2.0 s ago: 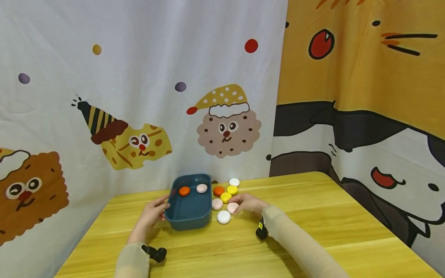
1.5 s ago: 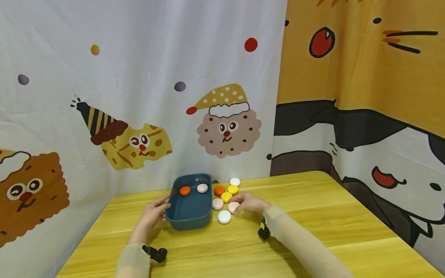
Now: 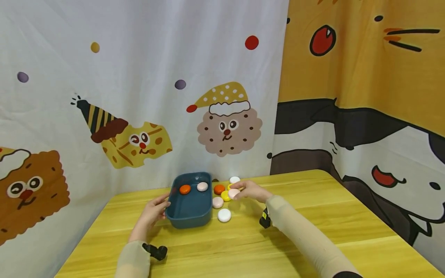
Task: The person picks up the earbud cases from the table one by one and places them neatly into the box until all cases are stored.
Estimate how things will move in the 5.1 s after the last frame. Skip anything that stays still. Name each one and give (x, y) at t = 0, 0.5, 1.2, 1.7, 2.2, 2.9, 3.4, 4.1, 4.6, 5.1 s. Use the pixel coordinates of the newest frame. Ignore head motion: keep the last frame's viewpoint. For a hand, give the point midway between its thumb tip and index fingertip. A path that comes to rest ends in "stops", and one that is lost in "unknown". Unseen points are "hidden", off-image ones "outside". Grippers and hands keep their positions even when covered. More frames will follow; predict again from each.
pink round earbud case: (234, 193) (233, 189) (233, 187) (229, 185) (225, 182) (215, 180) (209, 178) (199, 178) (196, 176) (195, 174)
right hand: (233, 194) (233, 189) (231, 187) (228, 185) (224, 182) (214, 180) (207, 178) (197, 178) (195, 176) (193, 173)

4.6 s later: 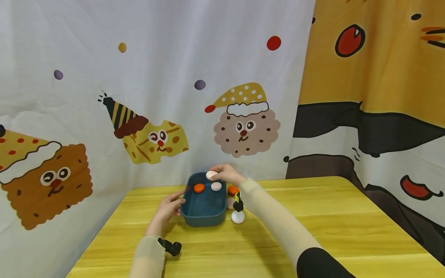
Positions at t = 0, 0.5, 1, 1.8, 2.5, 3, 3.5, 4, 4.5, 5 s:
pink round earbud case: (212, 175) (210, 173) (210, 171) (209, 174) (197, 195) stops
right hand: (211, 175) (209, 172) (209, 170) (208, 174) (212, 171) (220, 169) (236, 172) (243, 184) (241, 199) (239, 209)

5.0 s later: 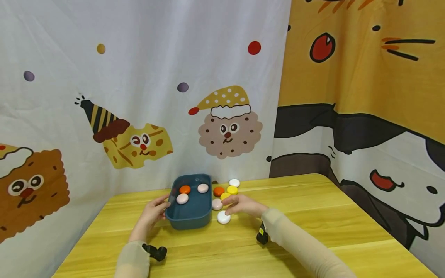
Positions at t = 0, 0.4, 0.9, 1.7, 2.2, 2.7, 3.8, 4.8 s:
white round earbud case: (224, 217) (224, 217) (224, 217) (224, 217) (224, 217) (225, 215) (224, 200) (221, 189)
right hand: (224, 209) (222, 215) (222, 218) (223, 219) (223, 220) (223, 217) (223, 202) (219, 191)

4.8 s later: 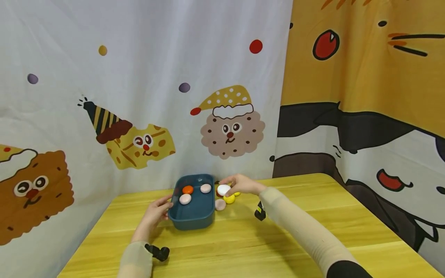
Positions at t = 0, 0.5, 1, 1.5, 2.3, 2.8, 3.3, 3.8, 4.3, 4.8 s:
white round earbud case: (224, 190) (221, 186) (218, 184) (214, 184) (205, 181) (202, 179) (199, 178) (199, 177) (196, 181) (194, 181)
right hand: (222, 191) (220, 187) (216, 185) (212, 185) (203, 183) (200, 180) (197, 178) (197, 178) (196, 182) (194, 182)

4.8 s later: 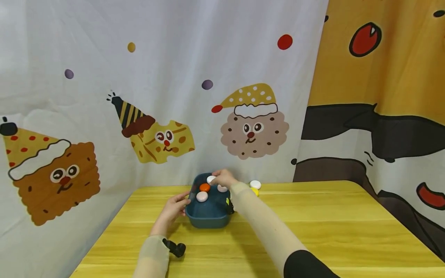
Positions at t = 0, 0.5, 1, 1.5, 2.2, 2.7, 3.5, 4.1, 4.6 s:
right hand: (211, 180) (212, 177) (215, 177) (230, 171) (249, 185) (244, 200) (237, 203) (235, 207) (236, 208)

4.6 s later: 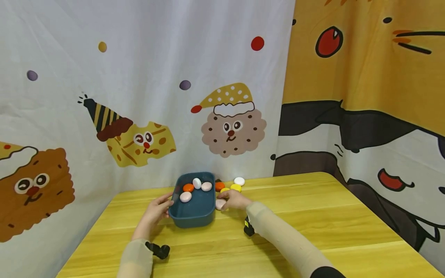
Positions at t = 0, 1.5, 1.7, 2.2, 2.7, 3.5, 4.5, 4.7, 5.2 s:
pink round earbud case: (221, 204) (227, 193) (227, 191) (225, 185) (223, 181) (220, 174) (207, 174) (206, 173) (202, 175)
right hand: (220, 206) (227, 195) (227, 192) (225, 186) (222, 182) (219, 176) (206, 175) (204, 175) (201, 176)

